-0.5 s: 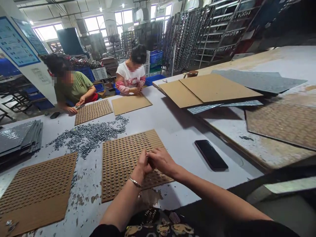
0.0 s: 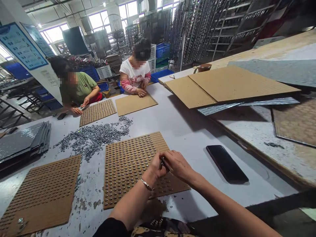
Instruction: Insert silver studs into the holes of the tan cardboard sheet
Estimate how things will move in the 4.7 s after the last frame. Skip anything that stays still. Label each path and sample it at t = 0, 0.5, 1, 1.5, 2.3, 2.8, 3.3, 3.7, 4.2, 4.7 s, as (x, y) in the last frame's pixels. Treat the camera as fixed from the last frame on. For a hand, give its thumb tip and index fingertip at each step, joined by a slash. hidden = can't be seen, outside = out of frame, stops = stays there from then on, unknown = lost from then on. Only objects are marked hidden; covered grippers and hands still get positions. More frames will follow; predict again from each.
handful of silver studs: (162, 162) (154, 152) (143, 145) (142, 144) (145, 144) (145, 145) (148, 145) (151, 148) (146, 147) (145, 147)
left hand: (163, 148)/(166, 155) (157, 142)/(154, 147) (144, 140)/(145, 140) (145, 138)/(143, 139) (147, 138)/(146, 141) (147, 139)/(145, 141) (147, 136)/(149, 142) (153, 138)/(154, 142) (147, 138)/(146, 143) (145, 138)/(146, 142)
right hand: (163, 159)/(162, 160) (156, 141)/(155, 141) (155, 132)/(154, 135) (154, 132)/(154, 131) (154, 134)/(154, 136) (153, 133)/(155, 137) (149, 140)/(149, 141) (154, 144)/(152, 144) (155, 136)/(154, 137) (156, 140)/(152, 140)

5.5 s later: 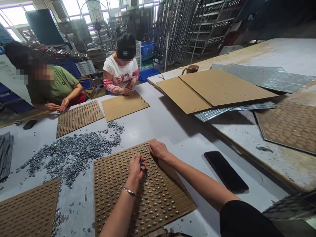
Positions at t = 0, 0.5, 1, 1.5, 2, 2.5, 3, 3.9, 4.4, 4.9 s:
handful of silver studs: (141, 163) (140, 163) (139, 164) (138, 165) (148, 168) (150, 169) (144, 169) (147, 167) (142, 164) (145, 163)
left hand: (140, 151)/(140, 157) (139, 152)/(139, 158) (138, 153)/(139, 157) (137, 152)/(138, 158) (148, 157)/(148, 156) (150, 159)/(148, 164) (145, 160)/(143, 161) (150, 158)/(147, 158) (142, 158)/(143, 157) (143, 157)/(144, 155)
right hand: (151, 146)/(150, 147) (154, 146)/(153, 148) (150, 145)/(150, 148) (150, 146)/(150, 144) (148, 165)/(146, 166) (151, 162)/(151, 163) (153, 149)/(152, 152) (151, 155)/(154, 159) (153, 150)/(152, 148) (152, 162)/(151, 163)

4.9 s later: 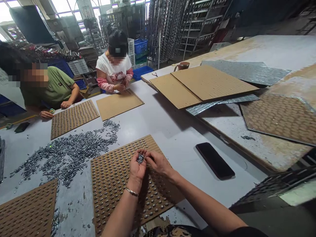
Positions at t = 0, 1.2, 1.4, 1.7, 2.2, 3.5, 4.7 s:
handful of silver studs: (140, 159) (143, 166) (143, 167) (143, 167) (149, 167) (144, 168) (143, 169)
left hand: (139, 153)/(139, 151) (146, 158)/(144, 157) (146, 158)/(143, 159) (147, 161)/(145, 158) (150, 160)/(147, 161) (147, 160)/(145, 159) (147, 159)/(144, 161)
right hand: (148, 157)/(147, 158) (152, 150)/(152, 153) (151, 150)/(150, 151) (150, 155)/(149, 156) (151, 159)/(151, 162) (150, 155)/(149, 156) (154, 153)/(154, 157)

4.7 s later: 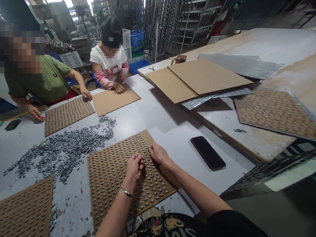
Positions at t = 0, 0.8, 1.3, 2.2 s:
left hand: (143, 154)/(140, 156) (144, 154)/(142, 158) (149, 158)/(147, 157) (149, 158)/(147, 158)
right hand: (150, 148)/(150, 151) (151, 150)/(151, 153) (150, 155)/(149, 157) (153, 154)/(152, 154)

